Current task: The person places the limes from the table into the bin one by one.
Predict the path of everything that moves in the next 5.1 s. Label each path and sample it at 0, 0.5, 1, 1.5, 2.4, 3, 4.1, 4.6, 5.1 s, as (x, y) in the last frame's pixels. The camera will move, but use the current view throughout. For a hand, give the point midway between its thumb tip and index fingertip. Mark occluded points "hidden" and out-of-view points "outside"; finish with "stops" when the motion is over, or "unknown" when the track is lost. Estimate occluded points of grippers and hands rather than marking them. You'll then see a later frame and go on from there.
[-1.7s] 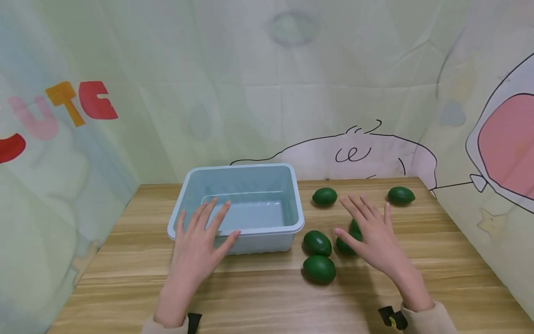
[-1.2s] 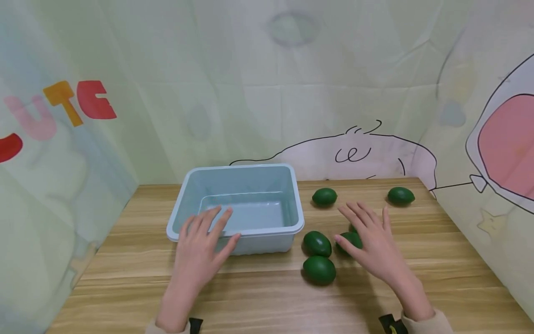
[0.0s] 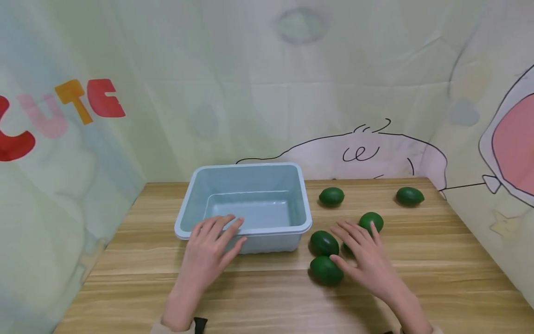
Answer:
right hand: (319, 241) (313, 250) (311, 259) (309, 264) (306, 269) stops

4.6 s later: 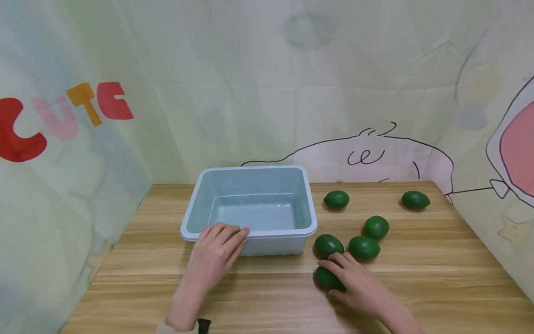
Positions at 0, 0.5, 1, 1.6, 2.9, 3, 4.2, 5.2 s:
green lime: (330, 277) (332, 276) (332, 269) (331, 262) (331, 252) (330, 250) (329, 237) (322, 227)
right hand: (312, 275) (314, 273) (313, 267) (313, 261) (312, 251) (313, 250) (311, 238) (303, 229)

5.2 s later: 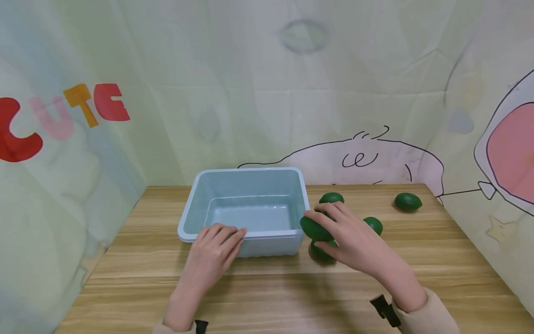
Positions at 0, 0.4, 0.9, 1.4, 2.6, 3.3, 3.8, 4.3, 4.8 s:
green lime: (318, 226) (310, 221) (301, 212) (293, 207) (281, 198) (274, 194) (270, 195) (269, 199) (268, 200)
right hand: (300, 229) (294, 224) (286, 213) (280, 208) (268, 201) (261, 198) (258, 199) (257, 201) (256, 204)

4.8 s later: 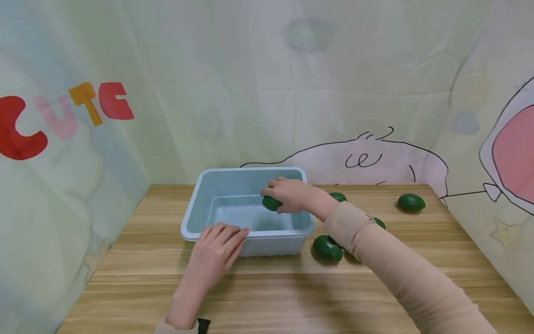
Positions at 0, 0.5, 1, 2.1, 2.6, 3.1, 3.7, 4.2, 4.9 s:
green lime: (275, 201) (275, 201) (273, 198) (280, 219) stops
right hand: (259, 204) (259, 203) (258, 201) (261, 195) (263, 194) (265, 189) (271, 187) (274, 190) (282, 193)

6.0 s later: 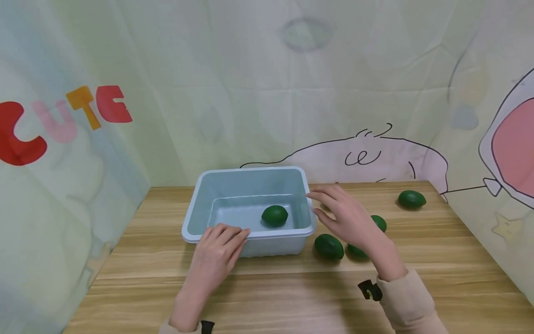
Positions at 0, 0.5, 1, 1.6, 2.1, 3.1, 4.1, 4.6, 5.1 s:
right hand: (300, 203) (306, 207) (308, 214) (309, 225) (309, 233) (308, 241) stops

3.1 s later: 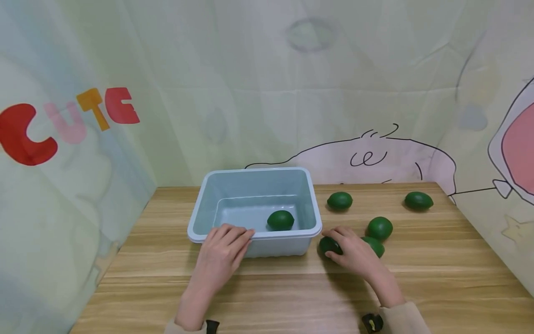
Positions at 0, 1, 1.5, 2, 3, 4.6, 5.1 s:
green lime: (333, 248) (332, 248) (332, 249) (332, 248) (333, 241) (336, 226) (336, 223)
right hand: (313, 242) (311, 243) (311, 244) (311, 245) (312, 238) (315, 224) (315, 220)

